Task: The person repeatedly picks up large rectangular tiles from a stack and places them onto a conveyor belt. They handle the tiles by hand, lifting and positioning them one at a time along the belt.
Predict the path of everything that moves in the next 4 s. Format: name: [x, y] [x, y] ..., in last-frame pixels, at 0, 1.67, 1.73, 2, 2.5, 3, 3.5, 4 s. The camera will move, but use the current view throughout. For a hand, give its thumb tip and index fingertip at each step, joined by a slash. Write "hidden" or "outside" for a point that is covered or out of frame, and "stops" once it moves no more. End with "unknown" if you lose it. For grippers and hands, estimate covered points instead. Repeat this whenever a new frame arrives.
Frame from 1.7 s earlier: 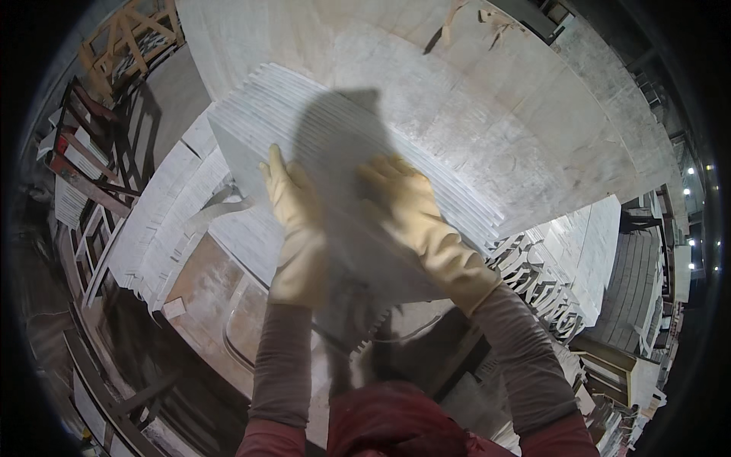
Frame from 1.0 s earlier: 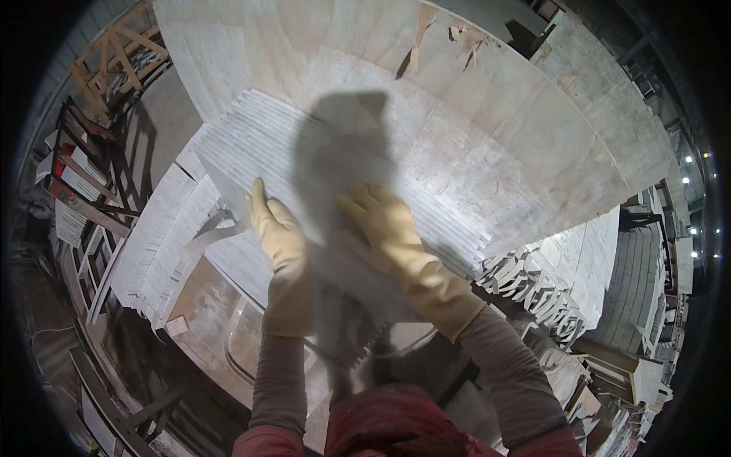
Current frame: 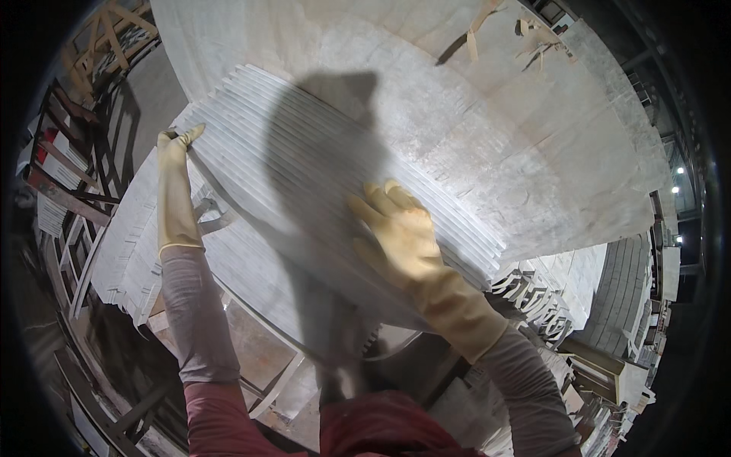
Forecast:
grey-white marble tile: [299, 249] [289, 287] [284, 286] [272, 300] [241, 355] [214, 369] [247, 331] [258, 320]
left hand: [203, 126]/[180, 130] [197, 216]/[188, 209] [224, 264]/[223, 255] [235, 304]/[234, 298] [201, 385]/[200, 372] [192, 391]/[188, 383] [234, 346]/[226, 339] [250, 328]/[243, 323]
right hand: [357, 240]/[354, 198] [365, 237]/[359, 198] [365, 235]/[359, 196] [362, 235]/[360, 187] [362, 233]/[358, 193] [366, 222]/[362, 187] [365, 231]/[364, 191] [371, 231]/[367, 192]

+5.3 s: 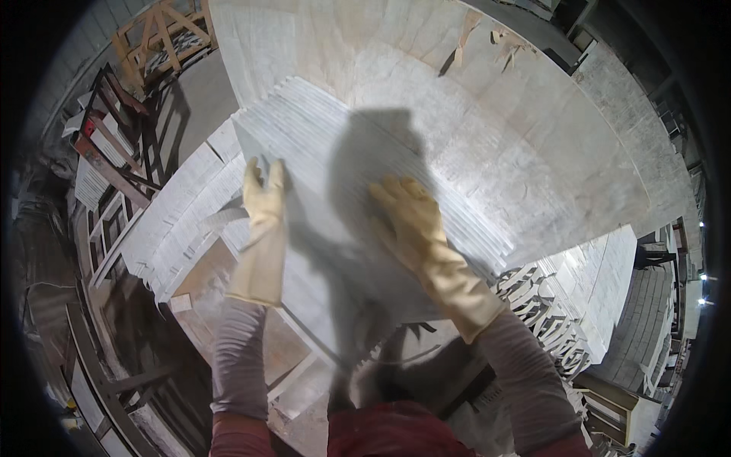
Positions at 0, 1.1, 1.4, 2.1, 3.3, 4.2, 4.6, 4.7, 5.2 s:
grey-white marble tile: [337, 249] [301, 265] [296, 280] [251, 346] [273, 328] [274, 313] hidden hidden hidden
left hand: [278, 161]/[252, 160] [237, 173]/[222, 182] [260, 263]/[265, 265] [203, 347]/[207, 346] [274, 346]/[266, 338] [271, 303]/[273, 300] [293, 165]/[256, 155] [283, 143]/[247, 137] [261, 127]/[243, 117]

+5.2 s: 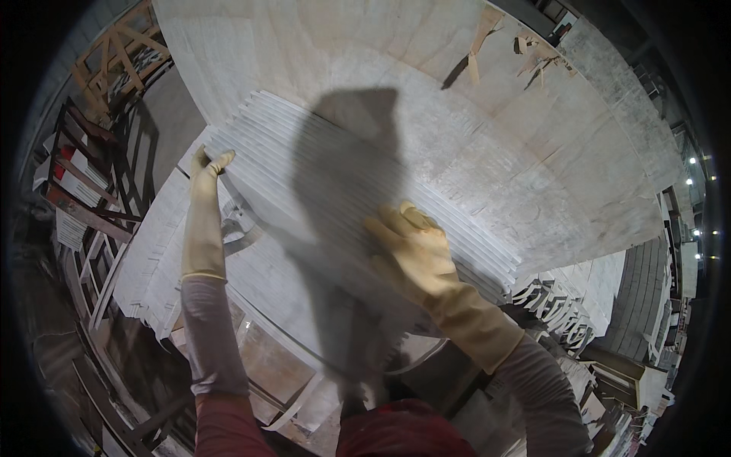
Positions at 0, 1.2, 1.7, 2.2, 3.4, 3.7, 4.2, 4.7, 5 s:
grey-white marble tile: [318, 260] [318, 260] [318, 260] [318, 260] [324, 263] [323, 259] [322, 276] [324, 303] [312, 313]
left hand: [231, 153]/[210, 142] [228, 156]/[207, 150] [236, 185]/[229, 180] [220, 133]/[197, 139] [208, 144]/[197, 147] [208, 145]/[198, 147] [202, 152]/[191, 154] [231, 234]/[217, 226] [253, 294]/[254, 286]
right hand: [380, 257]/[373, 219] [388, 262]/[377, 222] [389, 258]/[375, 217] [377, 249]/[373, 214] [376, 260]/[374, 215] [374, 262]/[374, 219] [373, 259]/[374, 215] [356, 255]/[359, 215] [353, 250]/[360, 219]

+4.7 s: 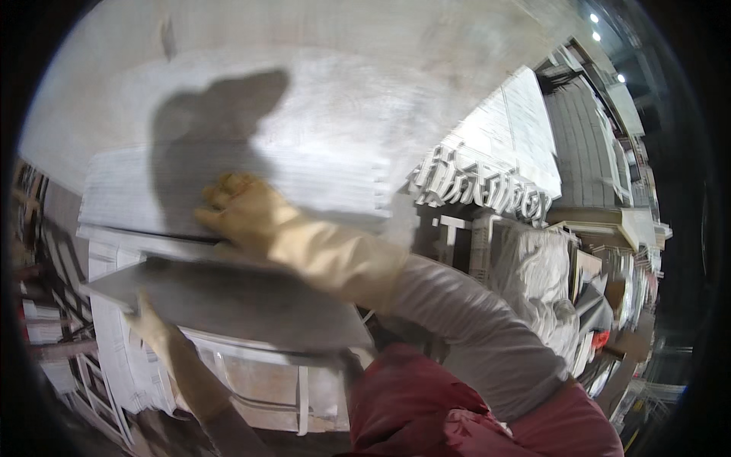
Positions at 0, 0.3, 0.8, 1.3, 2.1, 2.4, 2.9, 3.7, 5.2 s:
grey-white marble tile: [234, 303] [226, 318] [242, 329] [244, 426] [237, 393] [235, 369] [243, 354] [229, 377] hidden
left hand: [139, 288]/[130, 288] [182, 329]/[184, 320] [204, 352]/[199, 344] [225, 454]/[215, 442] [228, 407]/[218, 405] [238, 379]/[230, 378] [248, 352]/[247, 355] [145, 249]/[125, 262] [101, 218]/[90, 223]
right hand: [219, 247]/[205, 209] [213, 245]/[207, 212] [219, 238]/[210, 208] [230, 220]/[210, 193] [234, 222]/[218, 192] [233, 225]/[211, 196] [239, 222]/[214, 196] [227, 226]/[207, 200] [239, 237]/[213, 202]

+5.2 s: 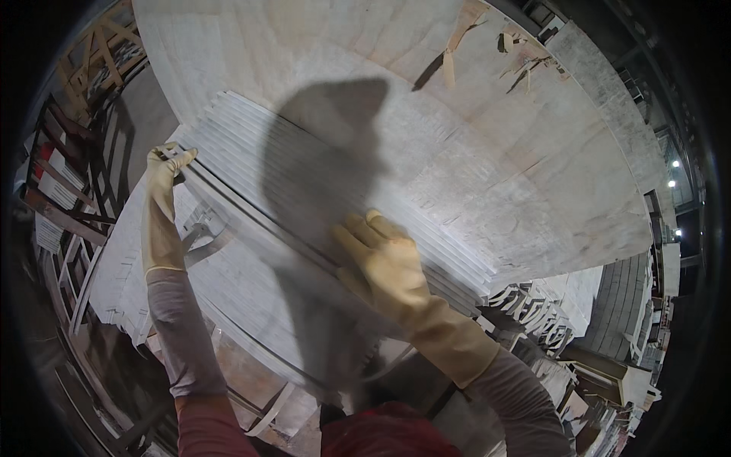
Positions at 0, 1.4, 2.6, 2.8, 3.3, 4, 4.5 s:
grey-white marble tile: [286, 260] [245, 385] [246, 375] [249, 367] [259, 361] [248, 349] [248, 349]
left hand: [193, 151]/[176, 146] [217, 414]/[218, 403] [233, 380]/[226, 373] [250, 375]/[243, 368] [269, 367]/[267, 367] [286, 409]/[288, 405] [298, 399]/[300, 397]
right hand: [349, 269]/[344, 227] [349, 258]/[344, 224] [360, 253]/[358, 217] [349, 257]/[343, 219] [350, 256]/[350, 218] [355, 255]/[351, 216] [366, 239]/[363, 194]

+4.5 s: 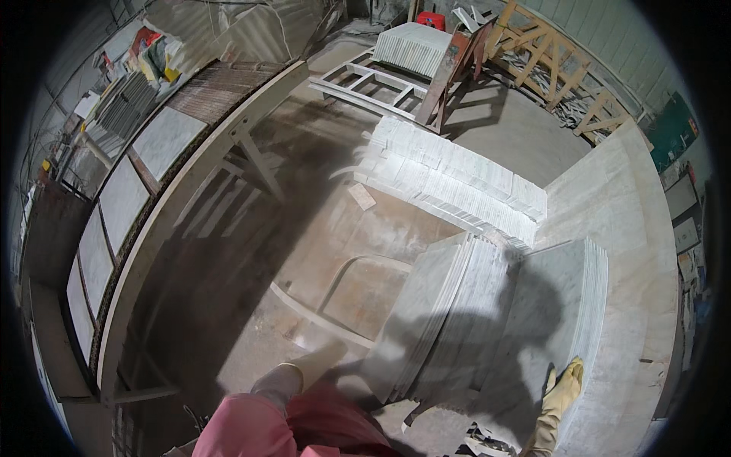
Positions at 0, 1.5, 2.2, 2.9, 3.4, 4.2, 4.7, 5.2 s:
grey-white marble tile: [546, 331] [546, 331] [498, 336] [484, 325] [438, 304] [391, 301] [390, 297] [416, 307]
left hand: [344, 346]/[343, 346] [566, 319]/[559, 304] [514, 306]/[499, 295] [471, 318]/[471, 304] [415, 283]/[419, 271] [383, 292]/[382, 276] [386, 297]/[388, 290] [417, 294]/[418, 294]
right hand: [556, 371]/[581, 358] [544, 362]/[565, 348] [550, 361]/[567, 348] [559, 366]/[574, 352] stops

